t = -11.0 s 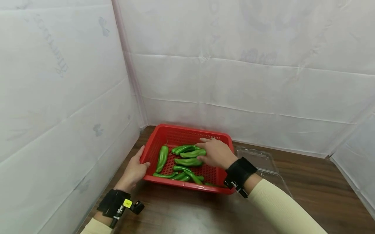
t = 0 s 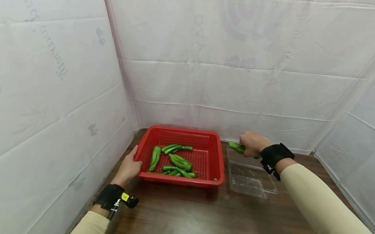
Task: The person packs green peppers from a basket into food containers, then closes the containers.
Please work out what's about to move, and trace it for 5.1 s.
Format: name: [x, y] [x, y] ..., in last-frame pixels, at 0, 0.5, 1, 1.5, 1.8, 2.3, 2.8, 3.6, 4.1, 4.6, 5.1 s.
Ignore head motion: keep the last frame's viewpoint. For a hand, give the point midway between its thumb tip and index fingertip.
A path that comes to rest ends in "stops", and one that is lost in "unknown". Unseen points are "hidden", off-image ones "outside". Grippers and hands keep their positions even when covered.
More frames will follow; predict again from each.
large green pepper: [244, 150] [246, 152] [247, 154] [248, 156] [249, 157] [250, 160] [251, 163] [249, 165] [250, 165] [249, 167] [249, 168]
right hand: [242, 153] [245, 155] [246, 156] [247, 159] [249, 159] [250, 162] [250, 165] [248, 169] [247, 170] stops

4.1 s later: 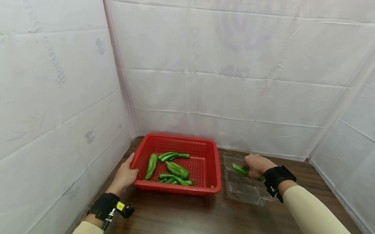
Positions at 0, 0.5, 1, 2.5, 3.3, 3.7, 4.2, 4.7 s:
large green pepper: [246, 172] [246, 173] [246, 175] [244, 180] [244, 182] [244, 183] stops
right hand: [244, 176] [243, 177] [243, 179] [242, 185] [241, 188] [240, 190] stops

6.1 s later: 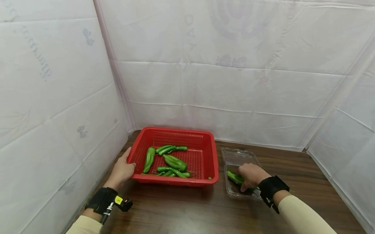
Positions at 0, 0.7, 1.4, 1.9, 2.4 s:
right hand: [236, 187] [236, 186] [237, 180] [235, 168] [222, 153]

